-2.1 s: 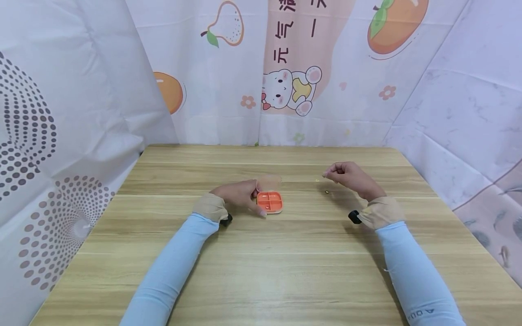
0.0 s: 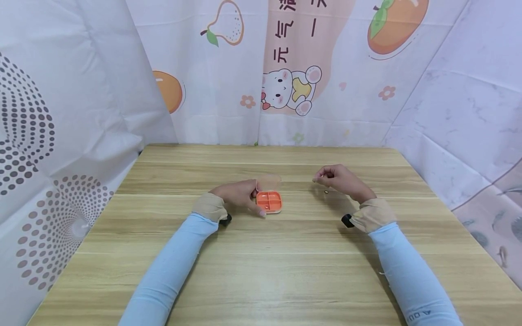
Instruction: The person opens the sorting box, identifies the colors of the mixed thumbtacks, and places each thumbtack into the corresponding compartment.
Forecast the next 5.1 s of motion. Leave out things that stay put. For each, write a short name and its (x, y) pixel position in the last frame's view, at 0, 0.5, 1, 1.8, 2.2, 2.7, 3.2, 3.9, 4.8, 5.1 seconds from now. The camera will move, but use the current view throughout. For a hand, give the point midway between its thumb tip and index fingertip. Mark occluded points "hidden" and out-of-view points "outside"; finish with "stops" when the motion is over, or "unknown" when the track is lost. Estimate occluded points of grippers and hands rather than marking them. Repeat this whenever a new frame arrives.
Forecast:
green thumbtack: (313, 181) (312, 181) (310, 182) (306, 185) (305, 186) (302, 188) (299, 190) (295, 193) (292, 195) (290, 195)
right hand: (321, 179) (319, 180) (317, 182) (312, 185) (312, 186) (308, 188) (305, 190) (302, 193) stops

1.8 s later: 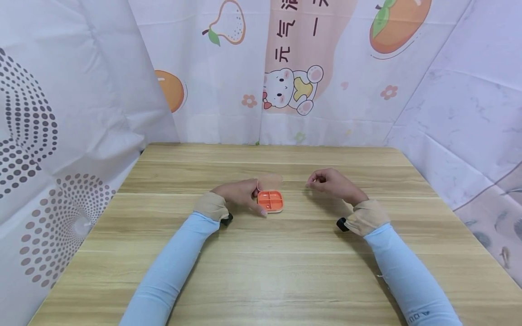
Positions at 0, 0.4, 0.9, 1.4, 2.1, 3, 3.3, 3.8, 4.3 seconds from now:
green thumbtack: (308, 185) (306, 186) (303, 188) (300, 189) (296, 192) (293, 194) (291, 195) (288, 197) (285, 199)
right hand: (313, 184) (313, 185) (309, 188) (306, 190) (303, 192) (300, 193) (299, 194) (295, 196) (291, 198)

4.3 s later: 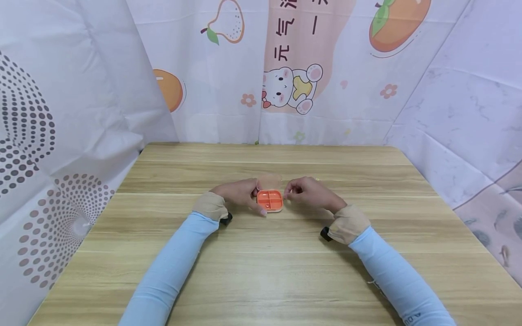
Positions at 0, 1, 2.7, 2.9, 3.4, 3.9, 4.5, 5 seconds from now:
green thumbtack: (285, 198) (277, 203) (275, 207) stops
right hand: (290, 198) (282, 205) unknown

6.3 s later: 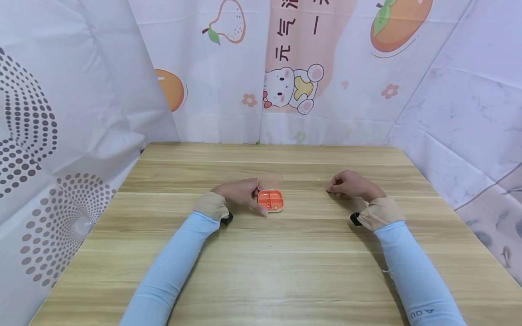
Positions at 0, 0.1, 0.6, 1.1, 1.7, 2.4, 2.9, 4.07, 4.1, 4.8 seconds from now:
black thumbtack: (328, 191) (328, 191) (323, 169) (323, 166) (313, 172) (304, 178) (299, 181) (291, 185) stops
right hand: (335, 190) (335, 190) (331, 173) (328, 169) (320, 174) (311, 177) (306, 179) (298, 185) (297, 185) (294, 187)

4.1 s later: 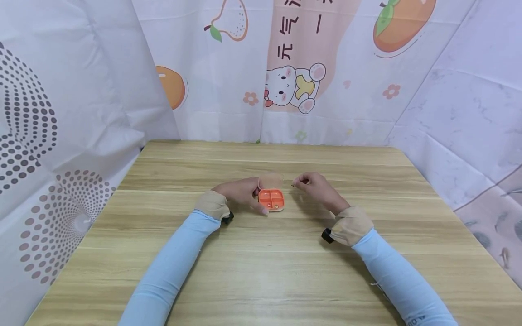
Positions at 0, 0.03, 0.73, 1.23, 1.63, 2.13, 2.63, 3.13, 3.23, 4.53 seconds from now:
black thumbtack: (292, 185) (292, 185) (289, 188) (286, 189) (283, 190) (280, 191) (275, 192) (272, 193) (272, 194) (267, 198)
right hand: (299, 184) (298, 184) (295, 186) (292, 188) (289, 189) (284, 191) (281, 193) (277, 194) (277, 194) (275, 198)

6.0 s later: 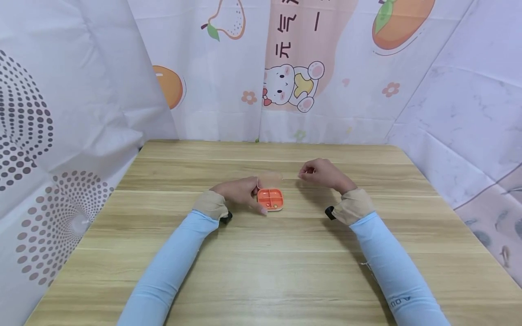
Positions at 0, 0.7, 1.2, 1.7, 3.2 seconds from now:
yellow thumbtack: hidden hidden (318, 178) (318, 178) (331, 157)
right hand: (305, 177) (315, 174) (321, 175) (326, 175) (339, 159)

